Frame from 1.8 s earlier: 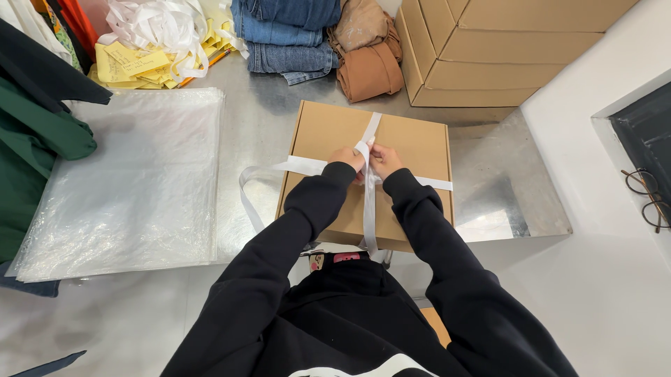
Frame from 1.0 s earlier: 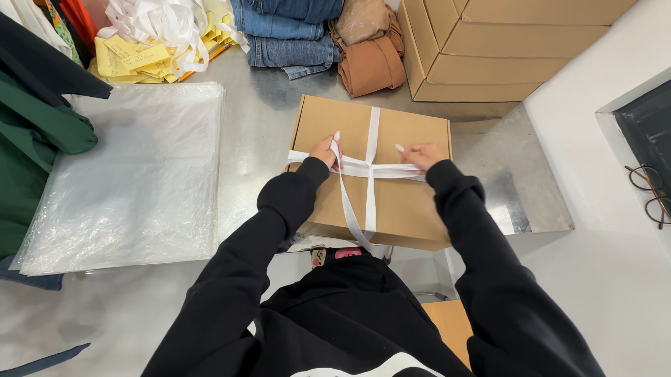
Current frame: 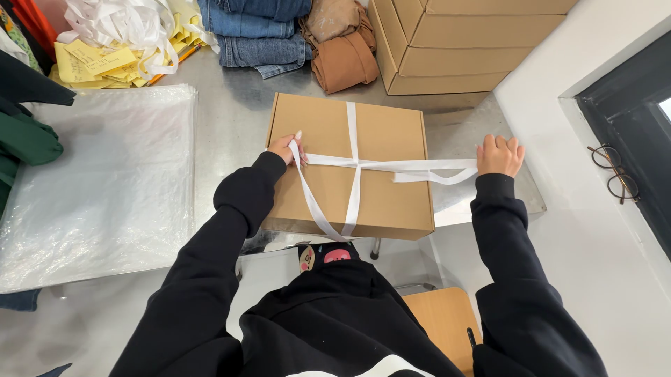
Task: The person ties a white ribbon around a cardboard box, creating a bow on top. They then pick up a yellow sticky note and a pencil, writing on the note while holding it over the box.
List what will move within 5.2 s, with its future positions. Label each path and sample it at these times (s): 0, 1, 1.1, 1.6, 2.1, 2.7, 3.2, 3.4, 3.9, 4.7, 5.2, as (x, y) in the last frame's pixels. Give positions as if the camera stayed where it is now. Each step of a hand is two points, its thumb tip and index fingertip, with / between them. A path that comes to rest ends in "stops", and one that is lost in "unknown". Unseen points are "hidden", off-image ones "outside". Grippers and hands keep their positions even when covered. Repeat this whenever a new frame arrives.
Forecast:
flat brown cardboard box: (352, 164) (352, 164) (352, 164) (352, 164) (352, 164) (345, 169) (345, 172) (332, 173) (306, 178) (295, 184) (298, 180)
white ribbon: (358, 164) (356, 165) (356, 165) (352, 171) (350, 169) (349, 166) (347, 165) (335, 169) (309, 173) (300, 179) (306, 179)
left hand: (301, 133)/(304, 151) (346, 168)/(345, 154) (347, 165)/(343, 156) (331, 167)/(330, 165) (328, 169)/(323, 168) (299, 167)/(296, 169) (295, 161)/(292, 163) (281, 169)/(277, 170) (250, 174)/(250, 176) (279, 178)/(294, 176) (296, 179)/(293, 174)
right hand: (481, 145)/(489, 149) (359, 171)/(363, 165) (361, 170)/(364, 165) (369, 168)/(372, 167) (390, 172)/(394, 171) (406, 175)/(413, 181) (409, 161)/(413, 165) (397, 161)/(400, 167) (369, 162)/(378, 163) (339, 175)/(324, 175) (326, 174)/(334, 172)

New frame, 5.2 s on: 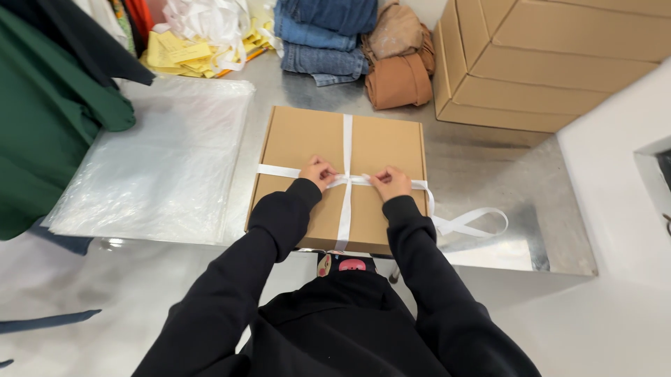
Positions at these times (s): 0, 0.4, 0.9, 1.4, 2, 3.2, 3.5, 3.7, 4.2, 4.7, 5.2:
white ribbon: (347, 179) (350, 179) (349, 177) (350, 177) (349, 177) (349, 173) (349, 170) (350, 171) (349, 171) (352, 172) (356, 168)
left hand: (337, 177)/(336, 172) (340, 180)/(334, 174) (338, 177)/(331, 173) (333, 174)/(333, 173) (333, 180)/(332, 179) (344, 180)/(345, 177) (344, 141)/(343, 141) (346, 145)/(342, 137) (354, 141)/(349, 132) (355, 149)/(353, 127) (361, 133)/(363, 164)
right hand: (368, 178)/(376, 177) (360, 181)/(367, 176) (369, 176)/(372, 174) (370, 176)/(371, 175) (376, 187)/(348, 180) (372, 183)/(352, 173) (372, 186)/(349, 173) (372, 186)/(350, 172) (373, 186)/(352, 177) (375, 187)/(354, 179) (378, 177)/(363, 170)

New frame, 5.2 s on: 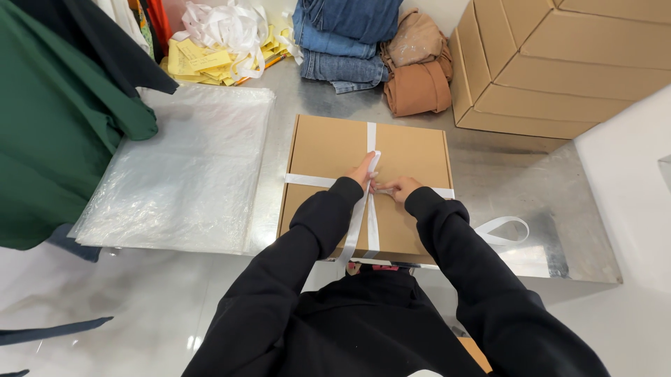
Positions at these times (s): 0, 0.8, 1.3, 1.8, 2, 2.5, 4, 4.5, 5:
left hand: (376, 151)/(377, 181) (374, 152)/(378, 178) (371, 172)/(374, 153) (370, 170)/(375, 155) (372, 153)/(378, 180) (365, 149)/(373, 177) (377, 177)/(374, 154) (379, 180)/(374, 171) (376, 174)/(376, 172)
right hand: (391, 193)/(376, 186) (407, 177)/(393, 194) (406, 188)/(403, 207) (409, 195)/(410, 197) (411, 182)/(407, 191) (398, 153)/(388, 153) (383, 164)/(387, 162) (382, 169)/(387, 163) (380, 172)/(385, 167)

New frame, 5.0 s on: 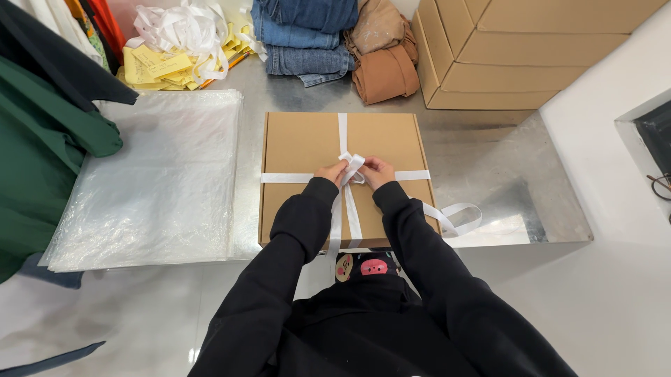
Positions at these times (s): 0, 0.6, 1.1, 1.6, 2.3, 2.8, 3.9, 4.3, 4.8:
white ribbon: (351, 170) (352, 173) (346, 175) (345, 171) (340, 179) (338, 176) (338, 181) (338, 175) (342, 175)
left hand: (349, 167)/(349, 166) (353, 171)/(346, 176) (345, 173)/(343, 176) (345, 165)/(344, 175) (336, 163)/(335, 167) (315, 170)/(312, 169) (305, 181)/(301, 180) (303, 175)/(300, 162) (315, 163)/(311, 156)
right hand: (353, 166)/(358, 159) (351, 168)/(353, 161) (353, 175)/(349, 172) (350, 181)/(351, 173) (360, 184)/(361, 184) (369, 177)/(369, 176) (415, 235)/(399, 242) (374, 175)/(373, 155) (370, 171)/(370, 160)

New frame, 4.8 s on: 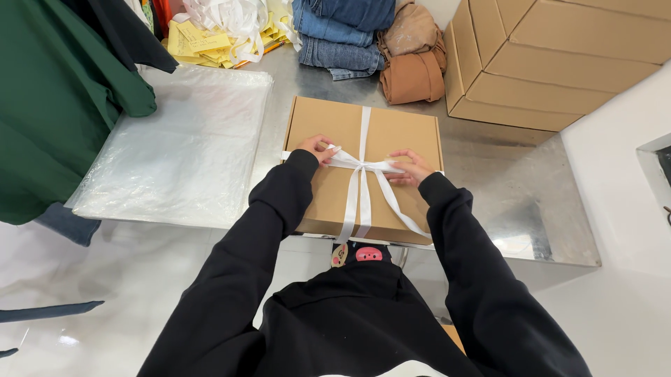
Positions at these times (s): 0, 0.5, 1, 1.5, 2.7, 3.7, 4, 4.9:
left hand: (337, 150)/(334, 144) (326, 156)/(326, 154) (322, 150)/(323, 145) (352, 191)/(343, 183) (324, 253)/(319, 249) (175, 171)/(178, 170) (154, 149)/(157, 149) (212, 76)/(214, 79)
right hand: (390, 164)/(391, 155) (398, 164)/(400, 161) (408, 156)/(404, 157) (382, 196)/(386, 189) (401, 254)/(401, 247) (342, 156)/(343, 148) (333, 141)/(334, 134) (290, 75)/(292, 74)

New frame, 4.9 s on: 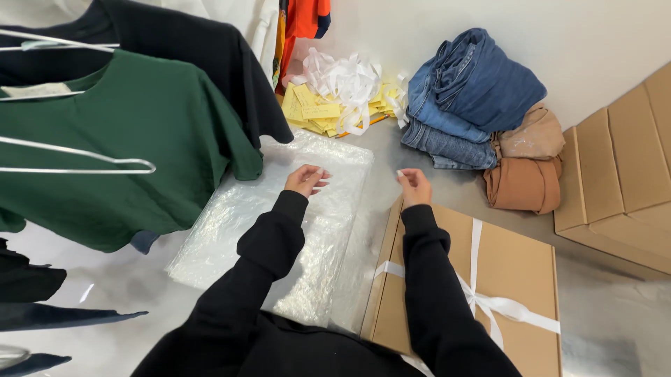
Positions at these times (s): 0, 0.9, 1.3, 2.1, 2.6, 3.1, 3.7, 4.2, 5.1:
yellow sticky note pad: (321, 111) (321, 111) (316, 96) (315, 99) (313, 94) (327, 88) (319, 81) (325, 95) (310, 99)
left hand: (323, 169)/(323, 171) (331, 144)/(323, 132) (319, 125)/(316, 111) (327, 142)/(326, 128) (316, 114)/(321, 110) (307, 90)/(307, 83) (300, 86)/(294, 86) (307, 95)/(305, 81) (301, 120)/(307, 112)
right hand: (399, 173)/(401, 172) (409, 186)/(409, 190) stops

